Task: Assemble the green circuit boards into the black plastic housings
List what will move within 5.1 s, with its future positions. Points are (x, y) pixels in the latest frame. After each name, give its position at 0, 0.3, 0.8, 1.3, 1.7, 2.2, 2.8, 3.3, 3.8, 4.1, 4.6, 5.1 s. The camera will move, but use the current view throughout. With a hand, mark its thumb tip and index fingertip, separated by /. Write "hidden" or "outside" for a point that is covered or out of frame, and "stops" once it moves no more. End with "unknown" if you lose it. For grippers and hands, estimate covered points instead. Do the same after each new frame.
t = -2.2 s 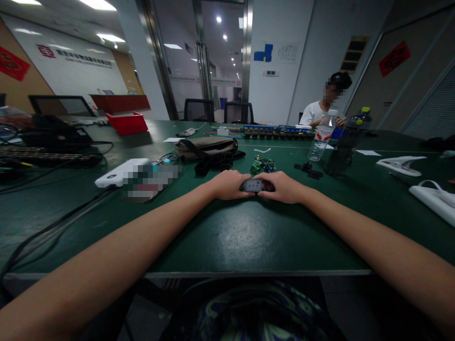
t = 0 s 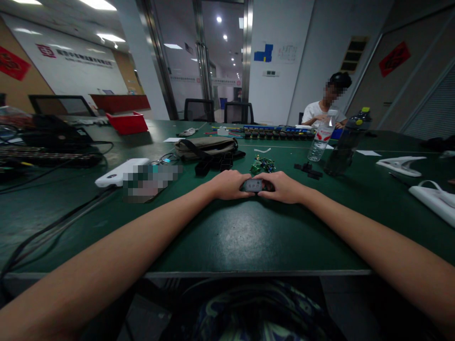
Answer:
left hand: (252, 195)/(248, 184) (252, 195)/(248, 184) (252, 195)/(248, 184) (252, 195)/(249, 183) (252, 195)/(249, 184) (252, 195)/(250, 182) (255, 194)/(252, 183) (256, 191)/(255, 185) (256, 206)/(254, 197) (259, 205)/(256, 191) (259, 195)/(253, 185) (261, 191)/(253, 181)
right hand: (259, 195)/(251, 183) (259, 195)/(251, 183) (259, 195)/(252, 183) (259, 195)/(251, 182) (260, 196)/(251, 183) (260, 194)/(255, 182) (261, 193)/(255, 180) (256, 189)/(253, 177) (261, 203)/(256, 189) (261, 200)/(257, 189) (263, 193)/(262, 183) (270, 185)/(265, 178)

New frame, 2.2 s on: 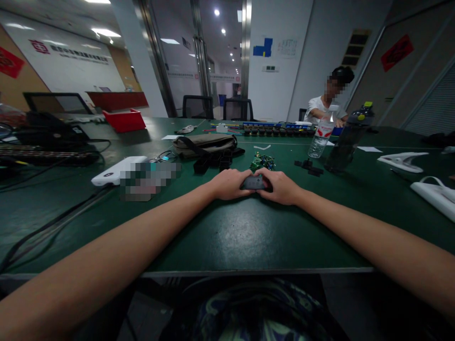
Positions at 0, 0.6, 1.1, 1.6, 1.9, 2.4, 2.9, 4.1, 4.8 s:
left hand: (252, 192)/(250, 180) (255, 191)/(252, 181) (256, 189)/(255, 182) (256, 204)/(254, 195) (259, 203)/(256, 188) (259, 193)/(253, 182) (261, 188)/(252, 179) (253, 191)/(253, 177) (255, 186)/(258, 170)
right hand: (260, 192)/(254, 180) (261, 190)/(255, 177) (256, 187)/(253, 174) (261, 200)/(256, 187) (261, 198)/(256, 186) (263, 191)/(261, 181) (270, 182)/(265, 175) (266, 181)/(266, 176) (266, 181)/(262, 174)

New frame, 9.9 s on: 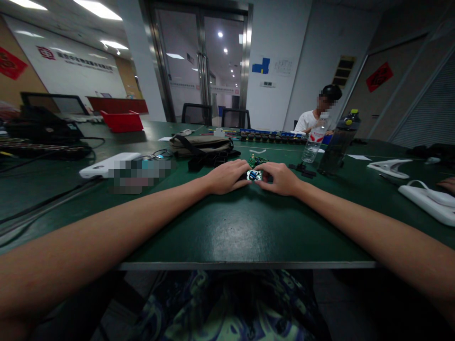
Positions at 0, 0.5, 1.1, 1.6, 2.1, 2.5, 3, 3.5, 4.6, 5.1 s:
right hand: (257, 182)/(253, 174) (257, 180)/(254, 173) (256, 181)/(253, 172) (257, 181)/(253, 172) (257, 179)/(253, 170) (256, 183)/(251, 173) (257, 182)/(252, 174) (257, 182)/(252, 174) (254, 183)/(253, 170) (259, 173)/(257, 174)

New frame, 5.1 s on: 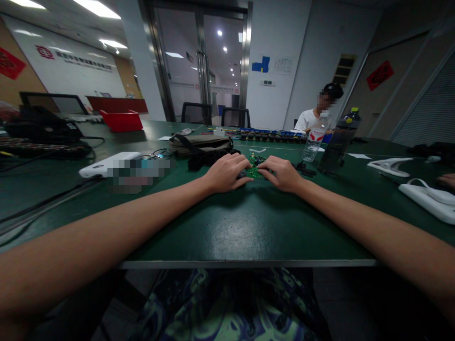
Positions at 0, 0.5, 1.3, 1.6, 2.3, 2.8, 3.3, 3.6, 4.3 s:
right hand: (258, 172)/(257, 173) (259, 171)/(257, 173) (255, 181)/(254, 172) stops

